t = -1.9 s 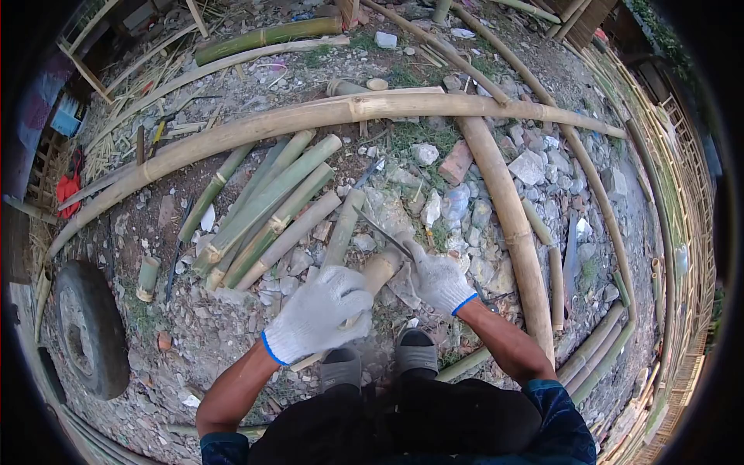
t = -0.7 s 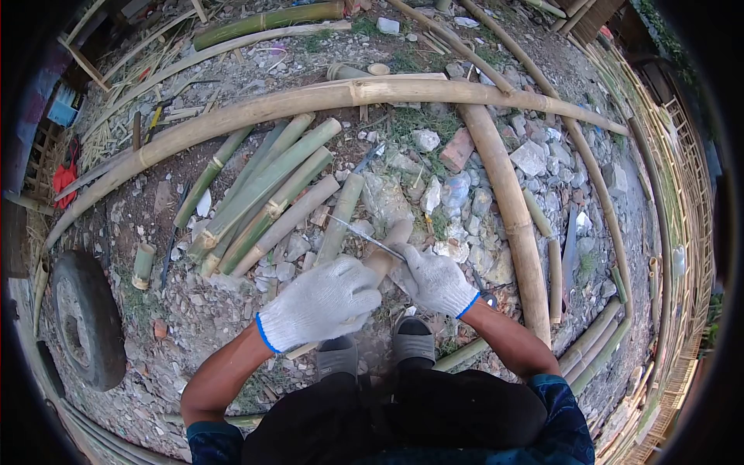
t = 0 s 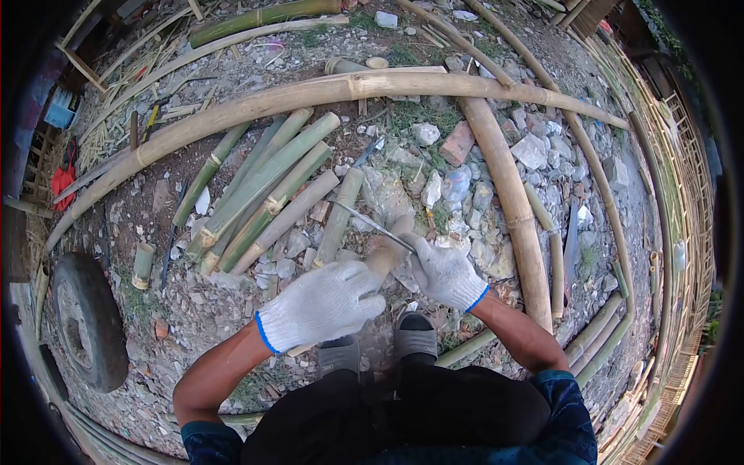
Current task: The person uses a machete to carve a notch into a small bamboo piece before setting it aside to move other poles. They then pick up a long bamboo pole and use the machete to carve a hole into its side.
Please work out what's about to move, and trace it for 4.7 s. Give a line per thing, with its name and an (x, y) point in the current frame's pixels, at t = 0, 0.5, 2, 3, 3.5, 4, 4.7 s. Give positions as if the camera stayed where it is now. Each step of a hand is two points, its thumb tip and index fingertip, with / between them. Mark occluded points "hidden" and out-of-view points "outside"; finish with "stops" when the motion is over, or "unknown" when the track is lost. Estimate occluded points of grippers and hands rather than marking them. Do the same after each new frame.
machete with black handle: (386, 232) (391, 235) (392, 208) (365, 212) (376, 206) stops
short tan bamboo piece: (379, 260) (382, 262) (363, 227) (362, 235) (354, 235) (364, 236) (361, 240)
left hand: (356, 321)/(372, 308) (364, 318)/(369, 315) (354, 259)/(361, 240) (345, 282)/(355, 269) (343, 286)/(344, 277) (352, 295)/(356, 291) (349, 292)/(350, 289)
right hand: (414, 262)/(407, 239) (418, 266)/(409, 240) (406, 242)/(409, 204) (392, 236)/(387, 204) (394, 236)/(393, 210) (399, 237)/(394, 211) (394, 231)/(385, 207)

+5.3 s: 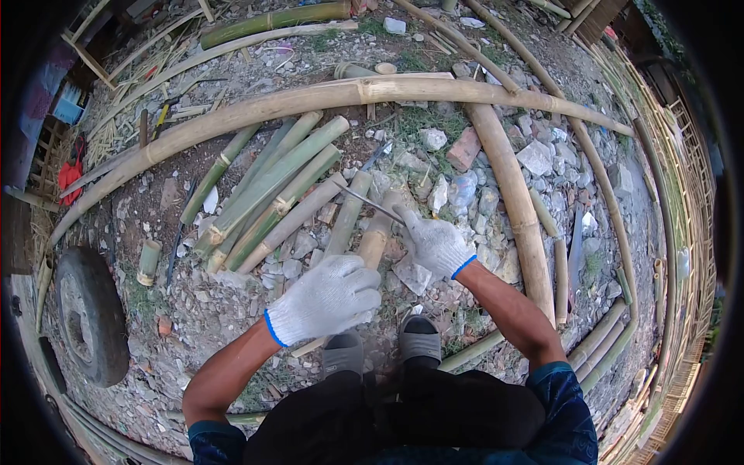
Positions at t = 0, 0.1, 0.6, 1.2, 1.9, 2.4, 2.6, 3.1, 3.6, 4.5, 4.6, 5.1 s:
machete with black handle: (385, 210) (377, 226) (416, 219) (425, 232) (425, 232) (425, 232) (425, 232) (423, 227) (438, 233) (371, 211) (390, 207) (378, 214)
short tan bamboo piece: (372, 246) (369, 249) (322, 221) (246, 170) (251, 173) (241, 178) stops
short green and yellow bamboo piece: (561, 281) (561, 281) (561, 281) (561, 281) (562, 270) (551, 227) (478, 199) (363, 224) (354, 218) (374, 245) (367, 244) (365, 247)
left hand: (368, 312)/(367, 303) (364, 313)/(363, 304) (277, 242)/(269, 233) (207, 227)/(205, 220) (201, 215)/(187, 219) (231, 241)/(201, 229) (336, 227)/(313, 190) (323, 237)/(297, 207) (326, 238)/(287, 213) (371, 280)/(339, 255) (366, 277)/(332, 252) (366, 284)/(336, 261)
right hand: (409, 238)/(402, 209) (403, 251)/(393, 218) (423, 245)/(427, 217) (473, 241)/(483, 226) (547, 263)/(542, 266) (546, 245)/(556, 244) (487, 238)/(501, 228) (429, 241)/(444, 218) (437, 242)/(447, 219) (397, 251)/(399, 218) (408, 246)/(410, 215) (398, 253)/(400, 226)

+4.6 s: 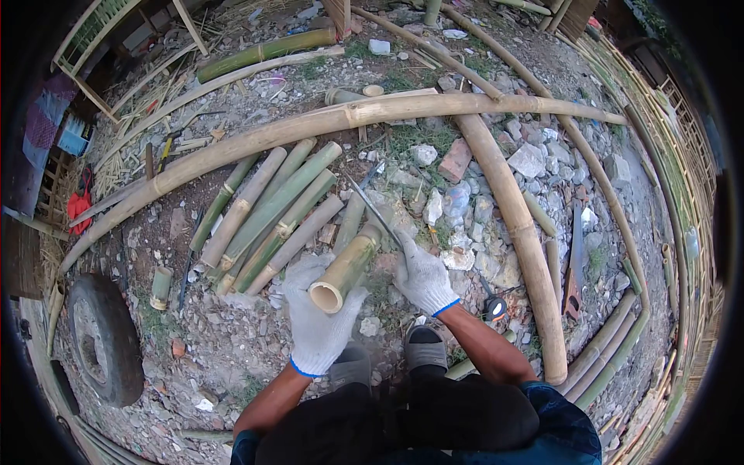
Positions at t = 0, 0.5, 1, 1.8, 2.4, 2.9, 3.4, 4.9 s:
machete with black handle: (384, 223) (372, 230) (377, 224) (375, 226) (373, 225) (364, 235) (381, 227) (371, 241)
left hand: (358, 288)/(324, 267) (358, 294)/(328, 274) (356, 297)/(334, 272) (359, 297)/(340, 270) (364, 301)/(348, 272) (364, 310)/(353, 283) (360, 307)/(350, 280) (361, 319)/(370, 304)
right hand: (401, 258)/(400, 228) (390, 265)/(389, 239) (397, 262)/(396, 236) (396, 261)/(393, 235) (393, 260)/(392, 233) (389, 269)/(384, 240) (399, 262)/(398, 235) (398, 272)/(393, 240)

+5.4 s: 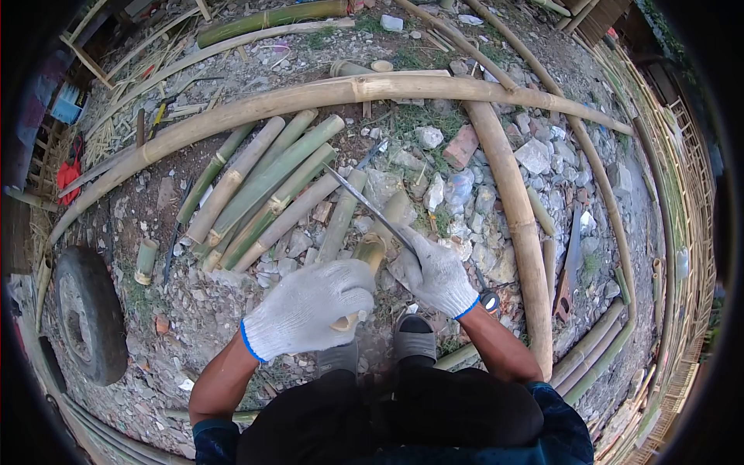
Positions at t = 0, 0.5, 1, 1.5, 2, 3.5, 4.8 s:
machete with black handle: (381, 217) (383, 215) (369, 222) (369, 223) (369, 227) (361, 215) (374, 214)
short green and yellow bamboo piece: (370, 255) (372, 251) (372, 253) (370, 252) (373, 254) (345, 243) (347, 248)
left hand: (352, 319)/(361, 309) (349, 320)/(360, 309) (352, 316)/(371, 301) (350, 318)/(367, 303) (348, 325)/(377, 309) (333, 286)/(303, 257) (342, 287)/(318, 266)
right hand: (404, 258)/(398, 226) (406, 250)/(400, 221) (397, 258)/(389, 229) (403, 256)/(397, 226) (400, 261)/(391, 231) (383, 257)/(383, 218) (394, 252)/(391, 216)

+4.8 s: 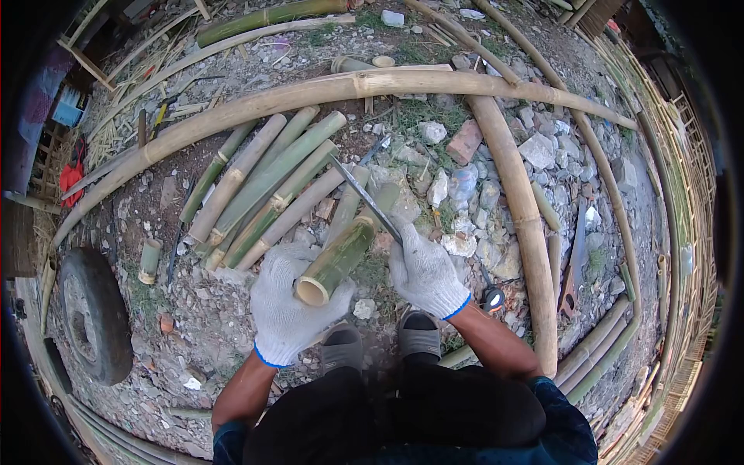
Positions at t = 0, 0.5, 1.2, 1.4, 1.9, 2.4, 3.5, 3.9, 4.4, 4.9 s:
machete with black handle: (377, 210) (380, 207) (365, 213) (384, 204) (389, 201) (375, 203) (355, 199) (363, 197) (406, 201) (400, 213)
short green and yellow bamboo piece: (349, 245) (352, 246) (350, 242) (350, 243) (353, 246) (355, 239) (347, 233) (349, 231) (333, 230) (359, 220)
left hand: (344, 285)/(319, 264) (346, 289)/(318, 274) (355, 282)/(315, 274) (354, 286)/(315, 276) (352, 291)/(317, 280) (361, 281)/(324, 276) (333, 261)/(302, 281) (330, 252)/(313, 280) (283, 256)/(294, 259) (335, 273)/(345, 275)
right hand: (397, 250)/(394, 213) (395, 248)/(394, 214) (388, 249)/(385, 213) (399, 242)/(399, 206) (408, 237)/(405, 206) (393, 240)/(392, 206) (380, 232)/(382, 194) (379, 228)/(384, 184) (414, 234)/(425, 199) (413, 242)/(418, 213)

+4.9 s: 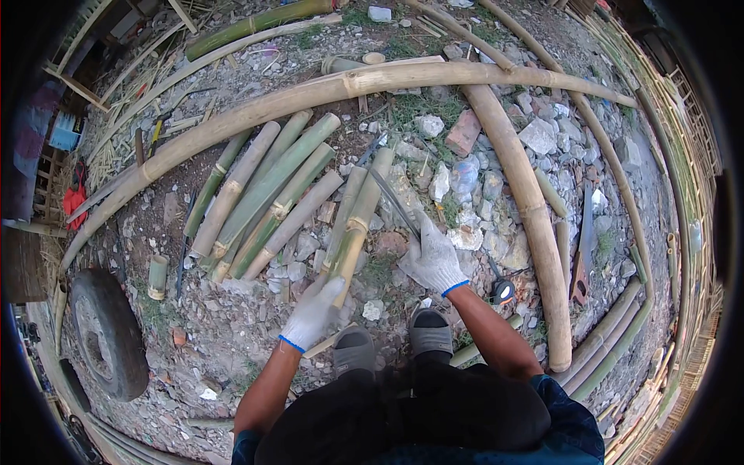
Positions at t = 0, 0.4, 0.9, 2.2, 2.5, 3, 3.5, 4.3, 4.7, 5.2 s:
machete with black handle: (401, 212) (428, 216) (423, 221) (424, 225) (424, 220) (424, 220) (425, 224) (430, 244) stops
short green and yellow bamboo piece: (360, 222) (313, 186) (248, 177) (243, 168) stops
left hand: (338, 278)/(349, 279) (297, 278)/(287, 248) (221, 247)/(202, 213) (258, 230)/(228, 199) (265, 218)/(236, 189) (252, 206)/(229, 189) (259, 217)/(236, 190) (261, 216)/(240, 192) (260, 216)/(239, 195) (256, 211)/(236, 193)
right hand: (416, 240)/(419, 210) (429, 244)/(440, 218) (427, 245)/(436, 226) (430, 246)/(437, 227) (429, 245)/(437, 227) (429, 246)/(438, 226) (431, 246)/(438, 230) (471, 323)/(487, 306) (520, 415)/(528, 429) (495, 412)/(503, 421)

